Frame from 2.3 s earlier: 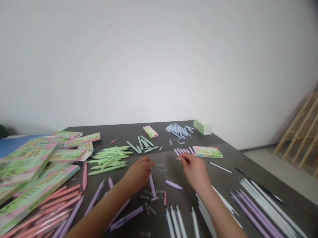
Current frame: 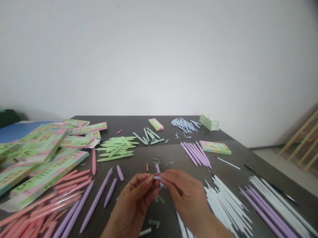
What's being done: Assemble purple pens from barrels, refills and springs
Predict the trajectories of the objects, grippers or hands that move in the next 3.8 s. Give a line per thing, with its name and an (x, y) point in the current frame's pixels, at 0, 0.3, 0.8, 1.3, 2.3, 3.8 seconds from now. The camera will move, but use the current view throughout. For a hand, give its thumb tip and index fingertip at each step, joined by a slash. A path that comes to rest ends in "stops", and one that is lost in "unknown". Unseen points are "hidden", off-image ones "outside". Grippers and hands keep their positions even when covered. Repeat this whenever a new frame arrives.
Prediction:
small purple pen plunger: (158, 178) (158, 180) (159, 180) (186, 153) (189, 164) hidden
left hand: (154, 180)/(151, 178) (155, 183)/(152, 182) (157, 181)/(154, 186) (153, 201)/(153, 207) (143, 181)/(147, 181) (140, 178)/(140, 173)
right hand: (166, 181)/(157, 179) (164, 180)/(159, 184) (166, 178)/(162, 184) (193, 154)/(189, 155) (194, 161)/(188, 165) (172, 181)/(171, 182)

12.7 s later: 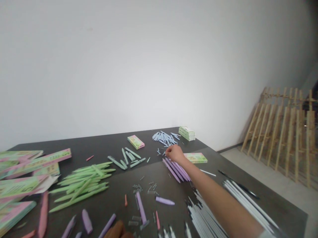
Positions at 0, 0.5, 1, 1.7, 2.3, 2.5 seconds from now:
small purple pen plunger: hidden hidden hidden hidden (137, 229) (136, 236)
right hand: (163, 153)/(164, 151) (157, 156)/(158, 152) (145, 189)/(144, 194) (139, 232)/outside (141, 220)/(143, 224) (137, 231)/(138, 236)

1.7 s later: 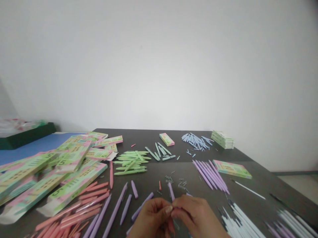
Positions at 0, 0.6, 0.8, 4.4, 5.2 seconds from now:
right hand: (174, 208)/(172, 215) (177, 199)/(178, 203) (174, 205)/(174, 209) unknown

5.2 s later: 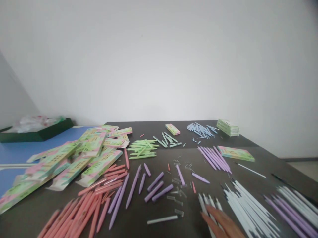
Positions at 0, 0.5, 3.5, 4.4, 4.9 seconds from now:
purple pen: (119, 200) (119, 200) (125, 201) (148, 185) (164, 185)

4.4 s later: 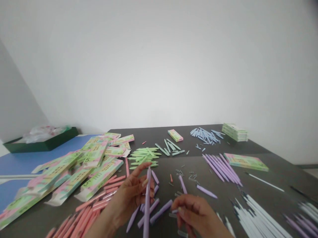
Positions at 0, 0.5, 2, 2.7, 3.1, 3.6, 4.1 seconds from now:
purple pen: (148, 202) (169, 200) (169, 193) (171, 190) (180, 193) (176, 188) (174, 190)
left hand: (150, 183)/(151, 165) (168, 179)/(163, 165) (155, 174)/(152, 177) (159, 179)/(156, 183) (164, 191)/(170, 183) (167, 192)/(169, 194) (169, 192)/(170, 194)
right hand: (175, 209)/(170, 213) (172, 222)/outside (181, 197)/(188, 219) (184, 188)/(191, 210) (186, 186)/(197, 204) (187, 185)/(189, 196) (188, 181)/(188, 196)

